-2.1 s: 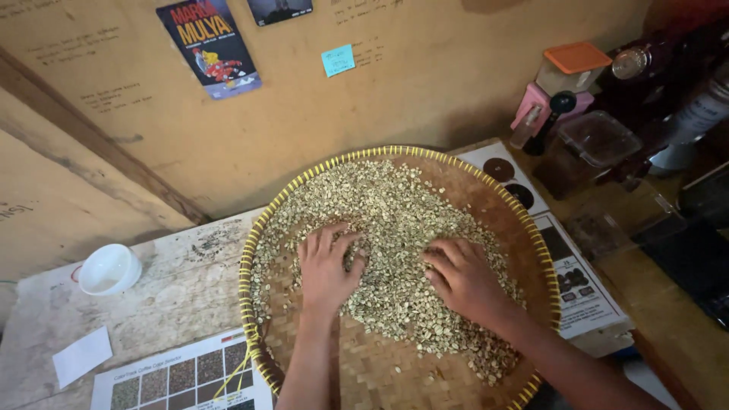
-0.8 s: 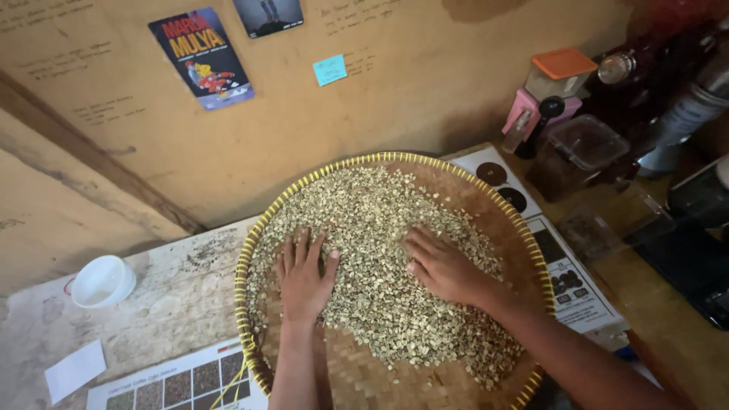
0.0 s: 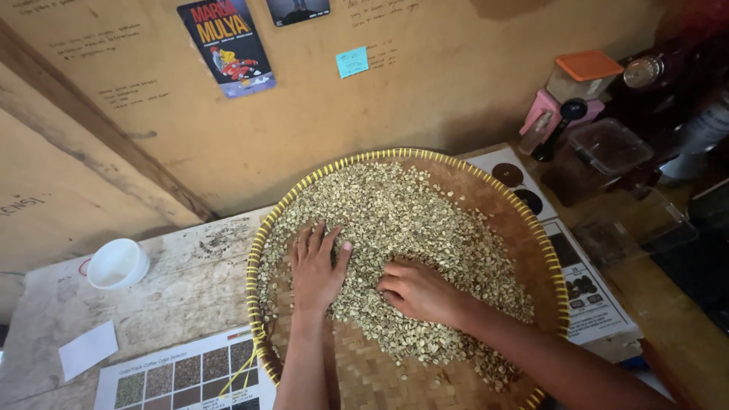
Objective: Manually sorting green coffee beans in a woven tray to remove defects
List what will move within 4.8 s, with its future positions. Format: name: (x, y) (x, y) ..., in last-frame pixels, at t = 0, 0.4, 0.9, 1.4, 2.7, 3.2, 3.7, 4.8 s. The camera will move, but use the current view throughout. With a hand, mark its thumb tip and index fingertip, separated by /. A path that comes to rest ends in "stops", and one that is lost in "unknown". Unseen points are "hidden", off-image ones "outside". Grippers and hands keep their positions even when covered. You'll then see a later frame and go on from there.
single defective coffee bean: hidden hidden hidden hidden (390, 280) (416, 259) hidden hidden
left hand: (350, 245)/(340, 228) (350, 246)/(341, 229) (348, 245)/(341, 228) (348, 244)/(342, 229) (347, 242)/(342, 228) (348, 244)/(341, 229) (348, 247)/(345, 231) (280, 239)/(298, 224)
right hand: (385, 295)/(388, 294) (403, 292)/(405, 294) (390, 294)/(395, 290) (402, 286)/(402, 287) (398, 277)/(396, 282) (419, 261)/(416, 267) (652, 214)/(649, 215) (359, 312)/(355, 294)

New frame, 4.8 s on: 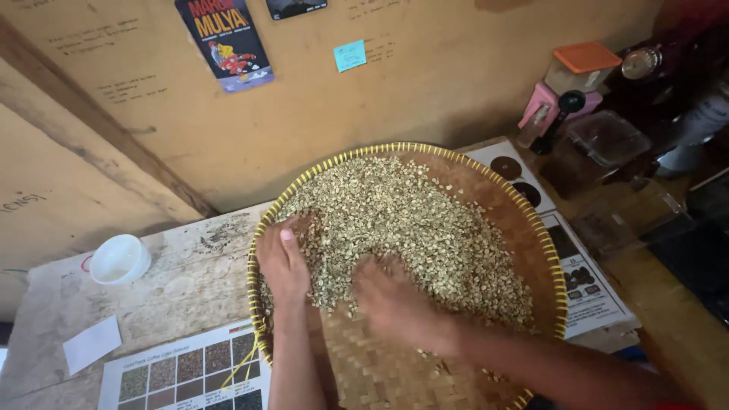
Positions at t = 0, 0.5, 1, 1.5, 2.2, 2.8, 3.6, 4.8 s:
pile of green coffee beans: (390, 236) (402, 235) (389, 249) (396, 253) (391, 244) (393, 251) (392, 241) (396, 248)
left hand: (280, 232)/(298, 217) (260, 238)/(272, 224) (343, 237)/(328, 218) (372, 238)/(379, 224) (319, 226)/(312, 223) (291, 231)/(285, 220) (275, 225)/(258, 212) (266, 227)/(257, 213)
right hand: (359, 303)/(355, 286) (301, 263)/(296, 229) (423, 268)/(411, 238) (436, 263)/(422, 243) (403, 262)/(396, 255) (332, 196)/(336, 181) (388, 303)/(373, 291) (384, 254)/(369, 230)

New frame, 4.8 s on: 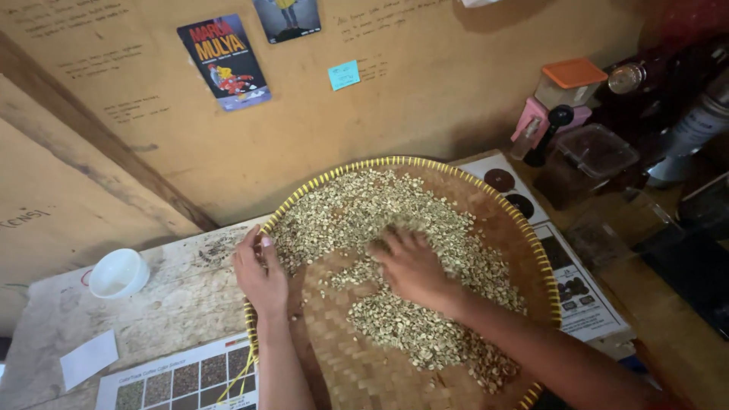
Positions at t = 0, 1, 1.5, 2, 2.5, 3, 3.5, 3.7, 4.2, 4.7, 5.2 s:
pile of green coffee beans: (393, 260) (407, 267) (401, 261) (393, 254) (392, 261) (392, 261) (392, 261) (398, 270) (386, 271) (384, 268) (378, 271)
left hand: (265, 240)/(256, 227) (384, 266)/(392, 247) (361, 240)/(357, 225) (392, 259)/(387, 239) (390, 256)/(386, 239) (385, 257)/(386, 243) (385, 258)/(383, 243) (366, 245)/(363, 231) (343, 240)/(325, 222) (367, 242)/(375, 237) (296, 232)/(306, 218)
right hand: (381, 266)/(367, 243) (456, 238)/(457, 228) (443, 298)/(433, 287) (404, 335)/(398, 336) (395, 332)/(396, 334) (437, 305)/(435, 312) (630, 223)/(624, 207) (465, 321)/(463, 246) (411, 259)/(393, 234) (395, 267)/(390, 252) (343, 202)/(337, 185)

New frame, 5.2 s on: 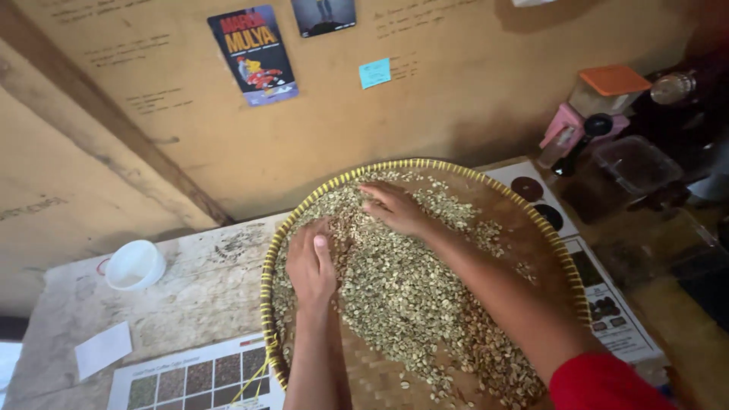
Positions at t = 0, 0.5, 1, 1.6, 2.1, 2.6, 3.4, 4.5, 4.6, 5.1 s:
pile of green coffee beans: (399, 279) (409, 287) (412, 287) (413, 281) (413, 281) (413, 281) (413, 281) (412, 276) (410, 276) (428, 273)
left hand: (318, 236)/(327, 220) (335, 236)/(322, 219) (382, 249)/(388, 239) (358, 239)/(361, 225) (355, 237)/(358, 224) (354, 237)/(357, 222) (351, 237)/(360, 218) (331, 240)/(337, 224) (324, 241)/(331, 222) (288, 239)/(292, 221)
right hand: (364, 204)/(359, 186) (388, 302)/(379, 299) (431, 323)/(424, 324) (377, 325)/(372, 325) (386, 322)/(382, 325) (381, 323)/(376, 324) (511, 270)/(508, 259) (392, 345)/(376, 320) (404, 337)/(385, 311) (305, 331)/(300, 292)

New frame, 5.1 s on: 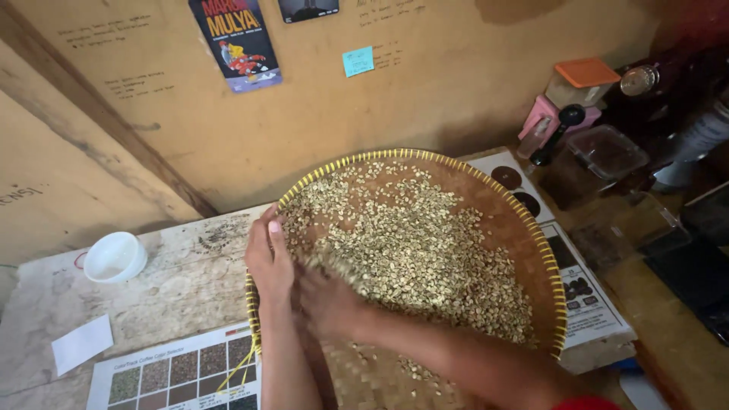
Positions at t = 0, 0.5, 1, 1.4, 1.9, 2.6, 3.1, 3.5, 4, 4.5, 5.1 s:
pile of green coffee beans: (410, 256) (392, 265) (390, 263) (404, 270) (403, 268) (388, 256) (399, 262) (398, 251) (402, 255) (400, 272) (401, 273)
left hand: (271, 225)/(275, 208) (303, 224)/(301, 206) (423, 272)/(431, 271) (415, 286)/(421, 267) (384, 249)/(383, 223) (465, 320)/(463, 279) (332, 224)/(341, 209) (213, 245)/(229, 218) (200, 250)/(219, 220) (214, 242)/(233, 216) (366, 233)/(351, 212)
right hand: (290, 318)/(285, 280) (392, 312)/(382, 295) (444, 293)/(432, 283) (501, 403)/(508, 341) (475, 280)/(472, 264) (470, 279)/(467, 263) (383, 409)/(366, 377) (312, 370)/(308, 358) (278, 296)/(280, 283) (381, 253)/(377, 236) (428, 231)/(432, 210)

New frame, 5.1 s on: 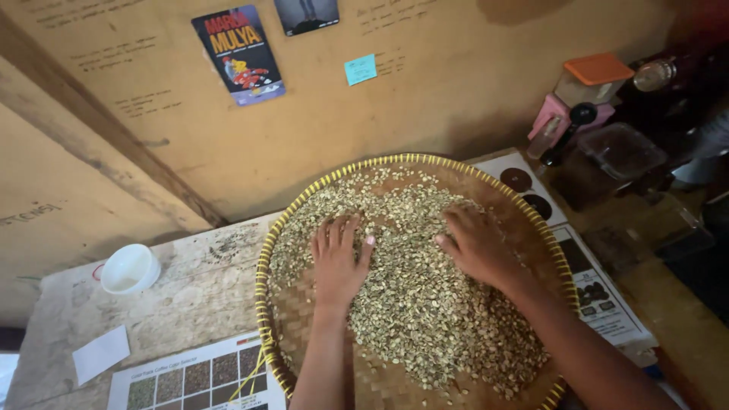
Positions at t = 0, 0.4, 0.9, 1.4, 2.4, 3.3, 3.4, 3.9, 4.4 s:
left hand: (374, 239)/(358, 218) (407, 244)/(410, 234) (338, 226)/(341, 213) (342, 227)/(345, 214) (339, 224)/(343, 212) (337, 222)/(343, 208) (339, 225)/(345, 211) (328, 230)/(333, 215) (316, 230)/(322, 213)
right hand: (436, 236)/(440, 215) (425, 213)/(427, 194) (390, 231)/(389, 222) (379, 272)/(384, 270) (375, 268)/(376, 268) (487, 230)/(483, 236) (570, 226)/(570, 217) (507, 277)/(504, 258) (410, 302)/(380, 278)

